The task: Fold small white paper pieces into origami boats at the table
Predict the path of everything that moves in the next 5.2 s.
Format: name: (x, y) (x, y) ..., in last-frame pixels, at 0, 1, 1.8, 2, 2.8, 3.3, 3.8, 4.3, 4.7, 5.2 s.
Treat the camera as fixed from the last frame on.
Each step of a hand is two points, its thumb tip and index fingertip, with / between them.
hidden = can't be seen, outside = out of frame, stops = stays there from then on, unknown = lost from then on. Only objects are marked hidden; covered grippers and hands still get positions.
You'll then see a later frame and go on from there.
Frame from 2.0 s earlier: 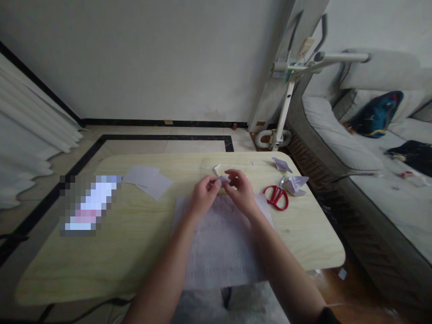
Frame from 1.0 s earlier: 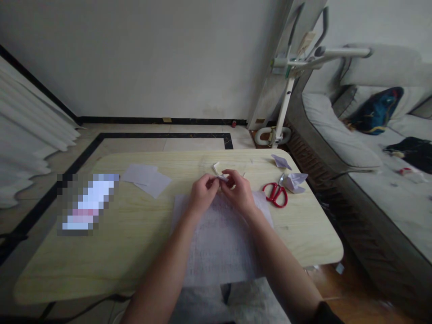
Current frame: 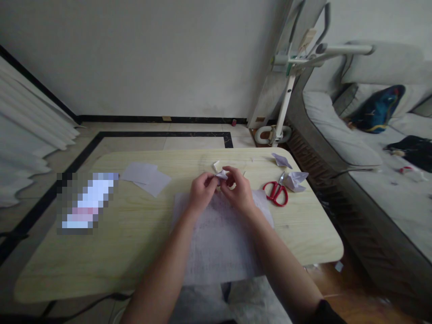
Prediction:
small white folded paper piece: (222, 175) (221, 174) (220, 172) (218, 173) (214, 168) (222, 175) stops
left hand: (217, 178)/(219, 183) (217, 177)/(219, 181) (220, 176)/(216, 172) (218, 174)/(216, 175) (214, 170)/(216, 173) (219, 177)/(220, 171) (223, 183)/(224, 182) (221, 181)/(218, 181) stops

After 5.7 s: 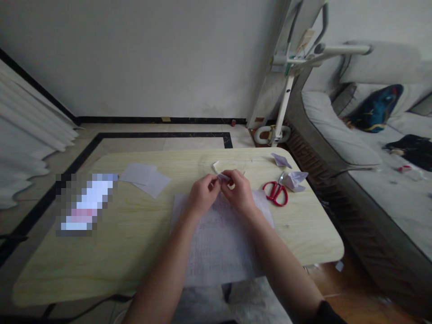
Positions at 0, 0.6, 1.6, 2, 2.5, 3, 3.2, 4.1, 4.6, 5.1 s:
left hand: (219, 181)/(221, 182) (218, 181)/(220, 182) (218, 176)/(216, 177) (219, 175)/(218, 178) (216, 175)/(216, 177) (214, 173)/(214, 180) (215, 175)/(215, 184) (222, 179)/(219, 191) (227, 182)/(224, 189) (222, 177)/(221, 184)
right hand: (224, 182)/(221, 178) (223, 182)/(222, 179) (220, 178)/(222, 175) (219, 177)/(221, 180) (218, 177)/(219, 183) (218, 179)/(223, 188) (217, 179)/(223, 190) (225, 173)/(228, 185) (227, 174)/(229, 181) (226, 174)/(226, 180)

